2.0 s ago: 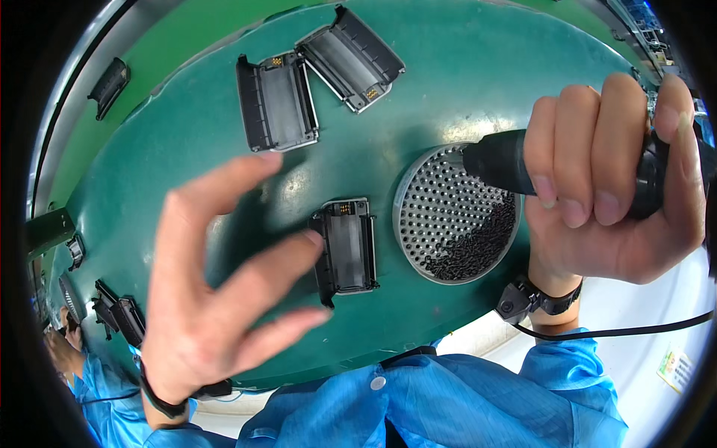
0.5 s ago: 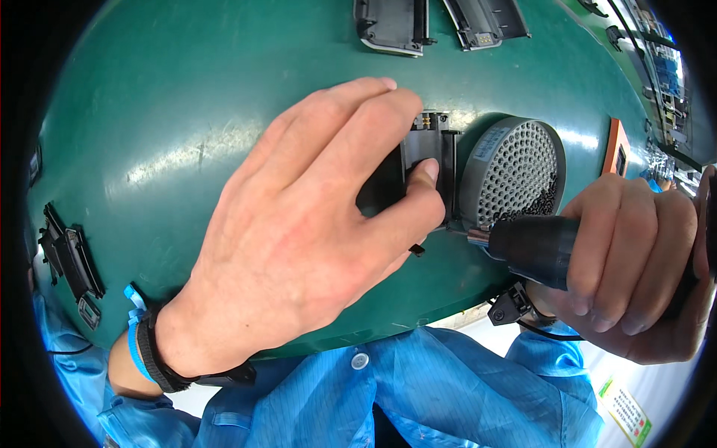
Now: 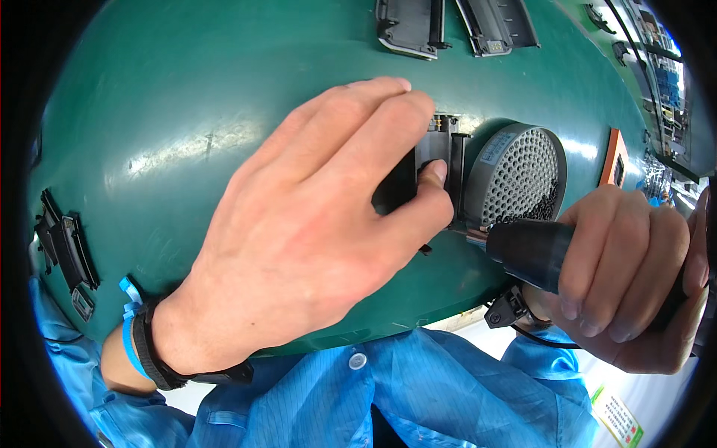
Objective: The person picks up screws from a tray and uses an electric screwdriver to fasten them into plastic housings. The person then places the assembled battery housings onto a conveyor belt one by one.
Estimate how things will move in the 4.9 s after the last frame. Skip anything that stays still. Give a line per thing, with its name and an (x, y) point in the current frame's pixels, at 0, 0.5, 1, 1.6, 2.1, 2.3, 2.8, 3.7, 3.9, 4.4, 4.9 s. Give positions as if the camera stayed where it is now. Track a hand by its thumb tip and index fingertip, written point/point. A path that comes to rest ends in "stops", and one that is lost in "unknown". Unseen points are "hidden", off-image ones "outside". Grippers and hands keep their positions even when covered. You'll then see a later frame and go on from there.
black electric screwdriver: (577, 262) (584, 260) (578, 255) (573, 274) (628, 260) (626, 220) (642, 193) (647, 224) (623, 253) (579, 291) (555, 303)
black plastic battery housing: (435, 176) (440, 173) (441, 171) (441, 169) (421, 176) (400, 175) (411, 176) (426, 178) (438, 175) stops
left hand: (384, 229)/(421, 175) (387, 229)/(426, 171) (391, 234)/(432, 171) (389, 231)/(436, 168) (375, 234)/(408, 178) (364, 239)/(393, 179) unknown
right hand: (666, 321)/(675, 272) (660, 333)/(672, 274) (653, 339)/(671, 275) (636, 380)/(669, 310) unknown

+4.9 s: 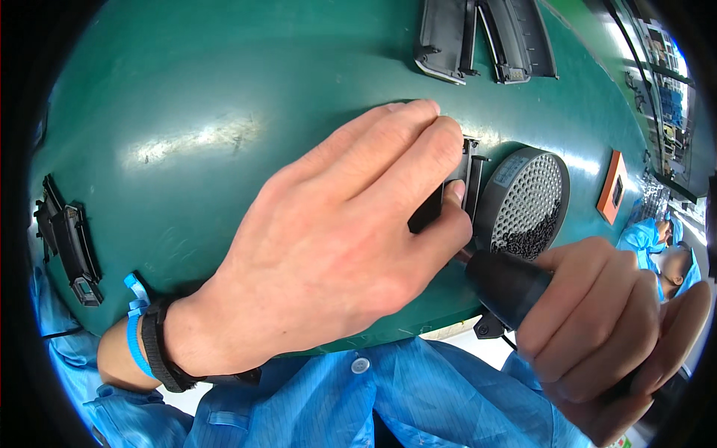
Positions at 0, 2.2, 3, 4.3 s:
black electric screwdriver: (555, 314) (646, 167) (667, 227) (652, 248)
black plastic battery housing: hidden hidden (348, 187) (439, 224)
right hand: (634, 411)/(665, 345) (654, 130)/(649, 138) unknown

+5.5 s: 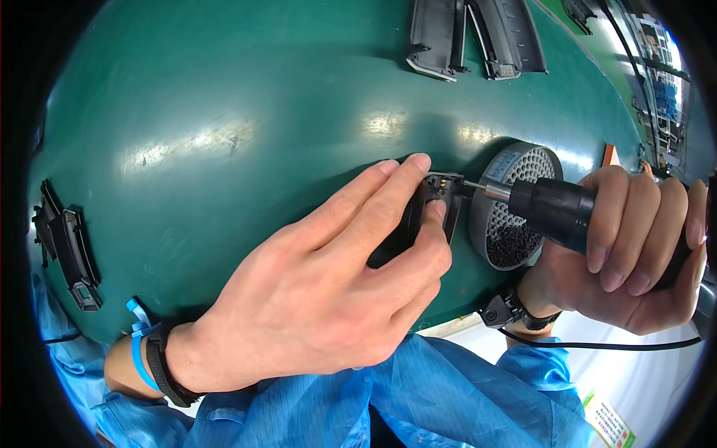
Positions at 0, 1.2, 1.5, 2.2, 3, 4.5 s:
black electric screwdriver: (599, 224) (592, 241) (603, 221) (622, 210) (619, 210) (549, 218)
black plastic battery housing: (438, 215) (451, 212) (440, 219) (411, 221) (422, 222) (429, 204)
left hand: (400, 254)/(407, 237) (411, 253)/(420, 230) (398, 261)/(421, 235) (369, 277)/(400, 236) (379, 279)/(409, 233) (385, 247)/(409, 227)
right hand: (694, 270)/(697, 235) (699, 288)/(709, 251) unknown

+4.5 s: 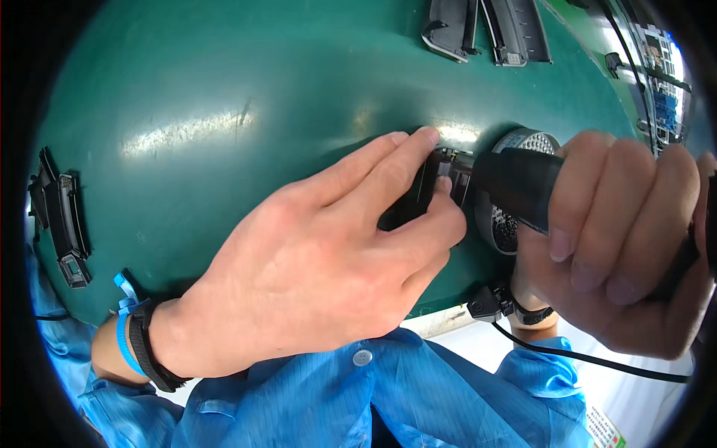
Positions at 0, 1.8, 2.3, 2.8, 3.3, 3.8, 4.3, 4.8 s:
black electric screwdriver: (571, 204) (669, 254) (589, 306) (585, 305) (578, 305) (592, 286) (648, 233) (637, 219)
black plastic battery housing: (447, 190) (447, 185) (467, 187) (469, 188) (464, 186) (460, 186) (445, 193) (445, 192)
left hand: (398, 236)/(425, 213) (394, 246)/(437, 191) (396, 256)/(448, 200) (401, 256)/(451, 201) (408, 248)/(445, 200) (397, 252)/(439, 204) (387, 252)/(435, 193) (388, 251)/(436, 191)

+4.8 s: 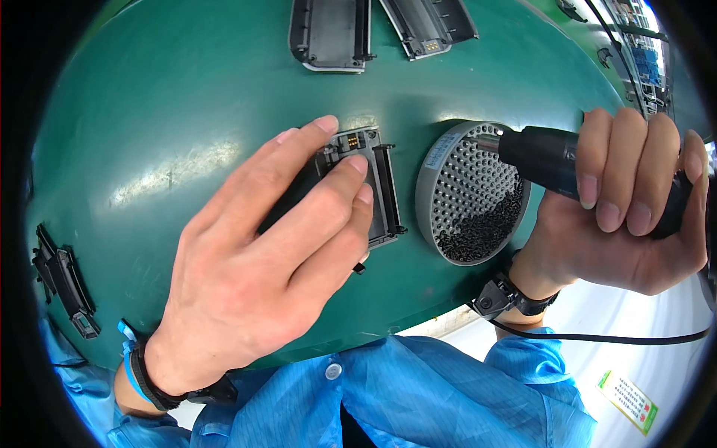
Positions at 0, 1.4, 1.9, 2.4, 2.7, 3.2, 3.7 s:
black electric screwdriver: (588, 170) (549, 269) (527, 247) (525, 248) (492, 267) (571, 189) (639, 203)
black plastic battery housing: (362, 190) (360, 170) (338, 163) (345, 161) (322, 160) (341, 172) (183, 377)
left hand: (324, 256)/(345, 193) (332, 218)/(383, 146) (295, 217)/(357, 143) (329, 200)/(389, 124) (291, 202)/(354, 141) (321, 225)/(364, 157) (207, 168)/(263, 143)
right hand: (699, 194)/(701, 172) (673, 341)/(673, 257) (679, 323)/(676, 187) (689, 277)/(667, 220) (682, 356)/(685, 253) (700, 214)/(686, 170) (687, 198)/(677, 194)

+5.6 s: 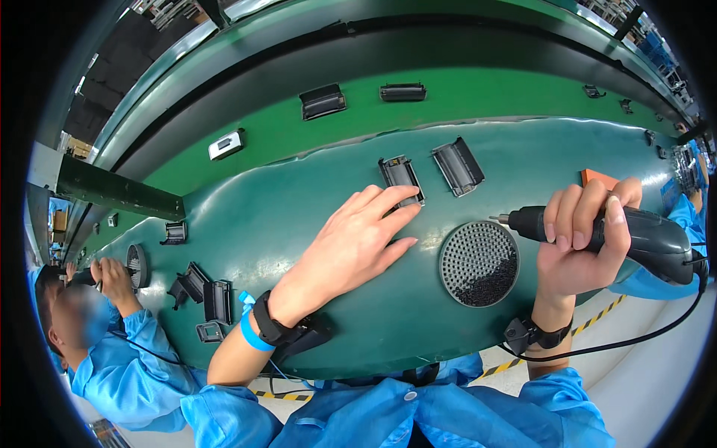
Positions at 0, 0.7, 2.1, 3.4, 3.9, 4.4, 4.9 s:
black electric screwdriver: (594, 233) (605, 226) (608, 210) (501, 230) (537, 240) (490, 236) (470, 251)
black plastic battery housing: (457, 166) (479, 162) (461, 158) stops
black plastic battery housing: (226, 144) (226, 144) (247, 143) (405, 290) (418, 284) (426, 279) (423, 276)
left hand: (409, 243)/(416, 208) (473, 172)/(477, 153) (254, 139)/(254, 128) (383, 324)/(398, 292) (397, 314)/(405, 293) (401, 309)/(409, 289) (401, 310)/(405, 293)
right hand: (616, 203)/(614, 200) (627, 197)/(618, 208) (643, 188)/(633, 196) (570, 210)/(534, 208) (613, 207)/(571, 184) (556, 216)/(524, 195) (528, 211)/(508, 192)

